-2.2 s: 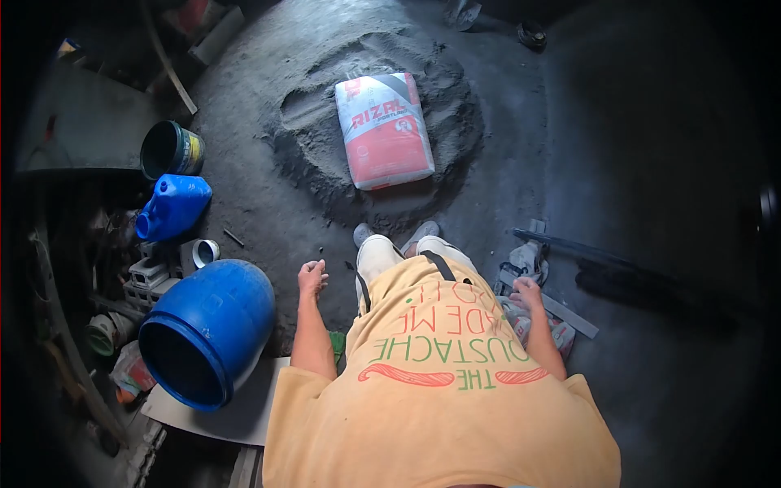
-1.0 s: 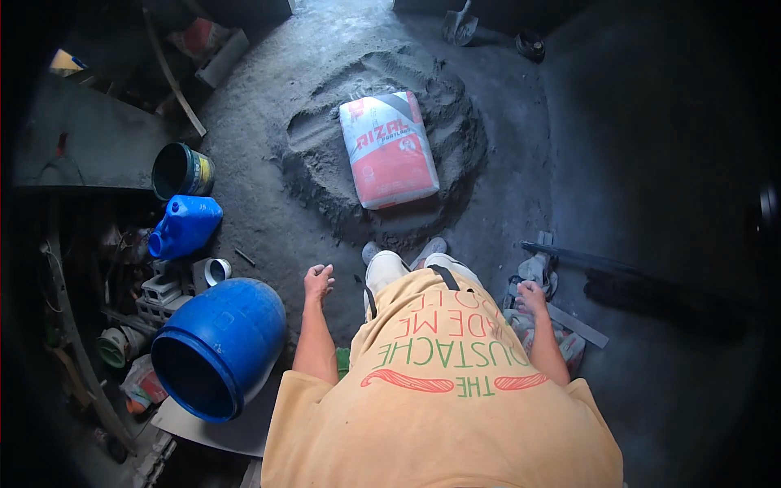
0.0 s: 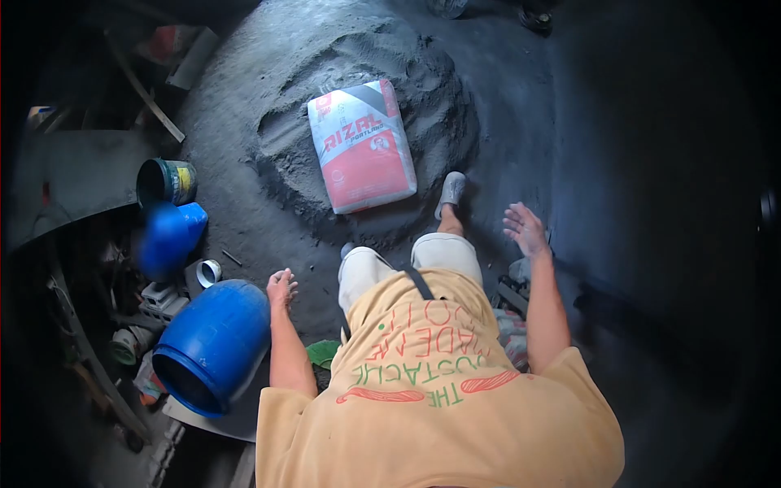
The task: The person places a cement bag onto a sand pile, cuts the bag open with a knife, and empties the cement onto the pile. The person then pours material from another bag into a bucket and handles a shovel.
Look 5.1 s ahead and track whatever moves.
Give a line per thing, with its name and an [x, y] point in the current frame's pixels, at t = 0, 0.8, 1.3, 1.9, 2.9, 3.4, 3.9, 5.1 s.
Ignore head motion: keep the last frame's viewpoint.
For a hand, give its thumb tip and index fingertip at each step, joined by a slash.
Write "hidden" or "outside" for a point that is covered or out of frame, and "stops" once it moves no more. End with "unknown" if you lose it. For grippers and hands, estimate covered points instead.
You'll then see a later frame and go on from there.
red and white cement bag: [362, 145] [362, 145] [360, 148] [360, 144] [357, 143] [358, 145] [356, 139] [366, 129]
left hand: [288, 269]/[287, 272] [319, 170]/[325, 180] [318, 167]/[327, 172] [318, 160]/[331, 160] [318, 158]/[328, 162] [331, 164]/[332, 173] [328, 156]/[330, 164] [328, 113]/[324, 123]
right hand: [521, 206]/[512, 207] [415, 143]/[412, 153] [406, 139]/[399, 146] [409, 145]/[404, 152] [405, 140]/[400, 150] [390, 149]/[395, 152] [390, 140]/[392, 141] [406, 126]/[401, 128]

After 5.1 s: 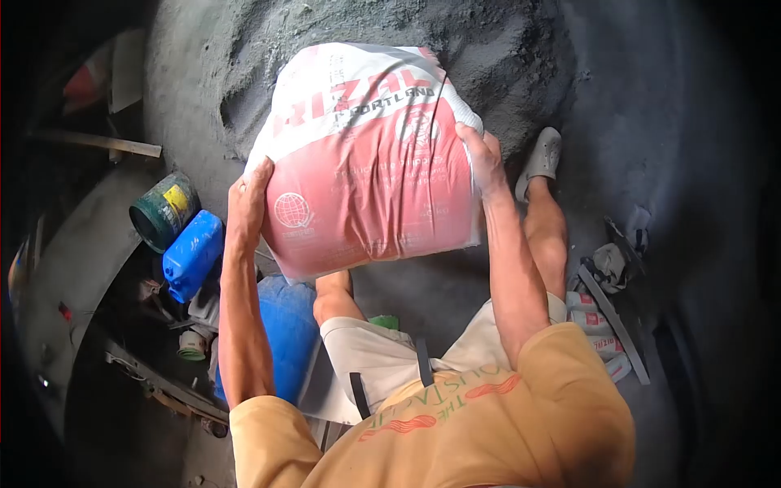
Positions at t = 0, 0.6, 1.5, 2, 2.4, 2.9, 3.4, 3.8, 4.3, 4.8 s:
red and white cement bag: [366, 156] [368, 143] [383, 146] [390, 151] [381, 146] [383, 145] [379, 138] [373, 128] [376, 135] [385, 146]
left hand: [265, 159]/[274, 164] [287, 156]/[295, 163] [339, 194]/[341, 201] [359, 206]/[353, 186] [355, 203]/[353, 198] [317, 166]/[353, 172] [321, 157]/[334, 150] [314, 150]/[328, 143] [341, 183]/[346, 175] [368, 186]/[361, 172]
right hand: [462, 126]/[450, 122] [457, 124]/[450, 124] [456, 158]/[458, 156] [448, 187]/[449, 163] [428, 179]/[435, 160] [458, 121]/[445, 133] [443, 101]/[429, 108] [440, 101]/[429, 105] [435, 174]/[441, 133] [435, 168]/[438, 144]

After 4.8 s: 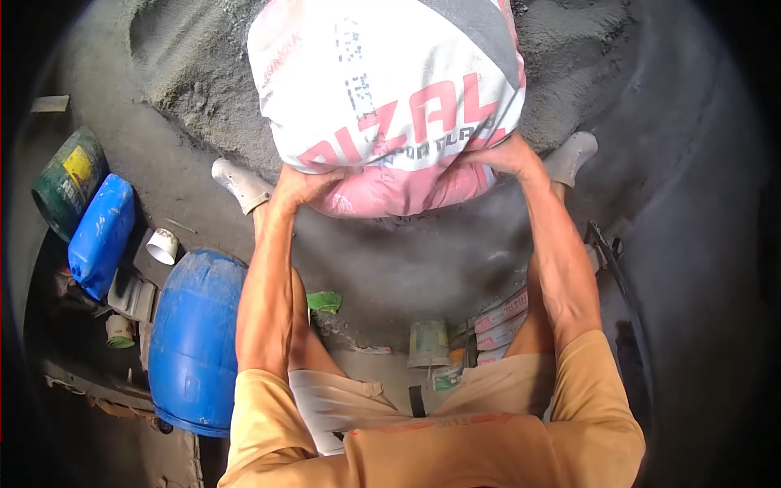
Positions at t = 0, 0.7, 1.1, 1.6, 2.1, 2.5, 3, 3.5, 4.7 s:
red and white cement bag: [388, 104] [392, 122] [394, 134] [378, 168] [375, 248] [371, 317] [355, 183] [387, 166] [393, 179]
left hand: [352, 169]/[338, 140] [298, 168]/[314, 164] [314, 203]/[328, 200] [253, 238]/[285, 221] [204, 280]/[246, 253] [172, 318]/[220, 279] [207, 232]/[245, 193] [329, 207]/[327, 194] [316, 176]/[329, 180]
right hand: [462, 157]/[467, 117] [472, 166]/[471, 132] [468, 171]/[471, 151] [496, 210]/[480, 180] [555, 275]/[523, 219] [589, 307]/[558, 239] [518, 135]/[503, 115] [480, 180]/[476, 185] [450, 152]/[472, 161]

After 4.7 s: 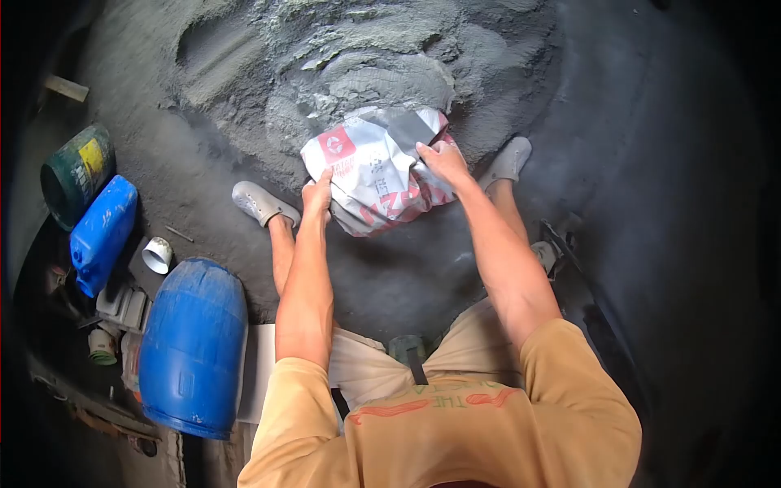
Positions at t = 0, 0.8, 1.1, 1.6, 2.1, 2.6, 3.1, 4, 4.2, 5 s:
red and white cement bag: [381, 168] [383, 179] [385, 191] [384, 191] [384, 191] [388, 191] [391, 193] [414, 196] [417, 202] [375, 246]
left hand: [328, 167]/[334, 174] [331, 196]/[335, 191] [335, 218]/[340, 213] [323, 202]/[341, 196] [319, 214]/[329, 201] [320, 210]/[326, 201] [317, 226]/[308, 201] [329, 255]/[328, 243] [340, 265]/[338, 248] [353, 322]/[348, 300]
right hand: [418, 146]/[432, 155] [429, 162]/[433, 165] [443, 179]/[441, 184] [442, 172]/[440, 176] [458, 170]/[444, 165] [458, 167]/[445, 167] [479, 152]/[453, 150] [503, 161]/[484, 155] [499, 162]/[491, 157] [473, 230]/[481, 233]

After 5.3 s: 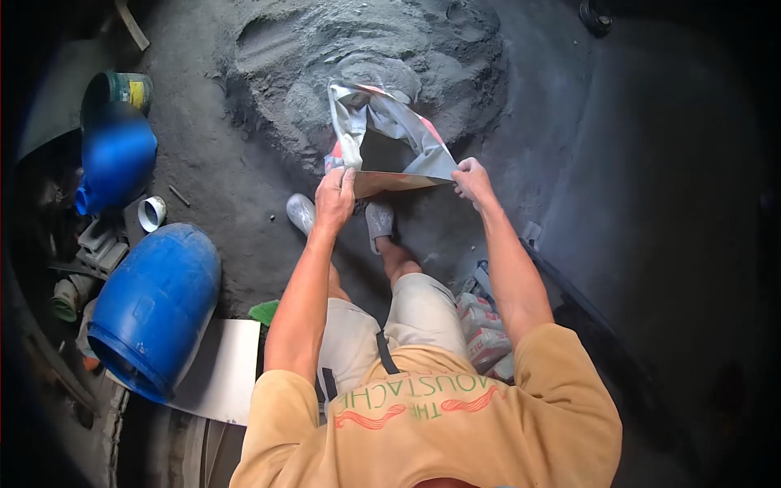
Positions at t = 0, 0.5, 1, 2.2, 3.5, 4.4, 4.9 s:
red and white cement bag: [384, 140] [383, 135] [389, 147] [334, 254] [375, 393] stops
left hand: [351, 170]/[349, 170] [356, 204]/[352, 198] [343, 184]/[347, 181] [279, 318]/[274, 311] [402, 417]/[399, 412] [378, 412]/[378, 404] [394, 406]/[393, 401]
right hand: [455, 172]/[458, 170] [432, 128]/[442, 114] [460, 138]/[449, 132] [356, 288]/[352, 292] [346, 411]/[348, 412] [370, 410]/[371, 412] [368, 424]/[367, 422]

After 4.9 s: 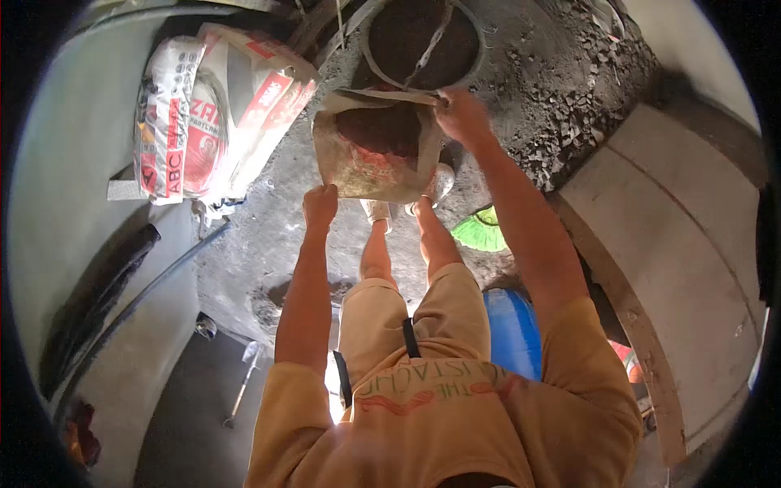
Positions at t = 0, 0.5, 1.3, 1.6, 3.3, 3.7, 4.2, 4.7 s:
red and white cement bag: [376, 144] [375, 147] [388, 144] [393, 136] [373, 148] stops
left hand: [331, 186]/[332, 195] [320, 170]/[301, 167] [346, 135]/[345, 117] [334, 93]/[323, 88] [334, 378]/[340, 377] [349, 376]/[350, 375] [449, 380]/[452, 375] [459, 409]/[461, 405]
right hand: [439, 101]/[443, 94] [370, 113]/[370, 85] [420, 99]/[430, 79] [459, 107]/[470, 86] [529, 255]/[533, 245] [393, 253]/[395, 236] [306, 271]/[302, 259] [344, 323]/[335, 312]

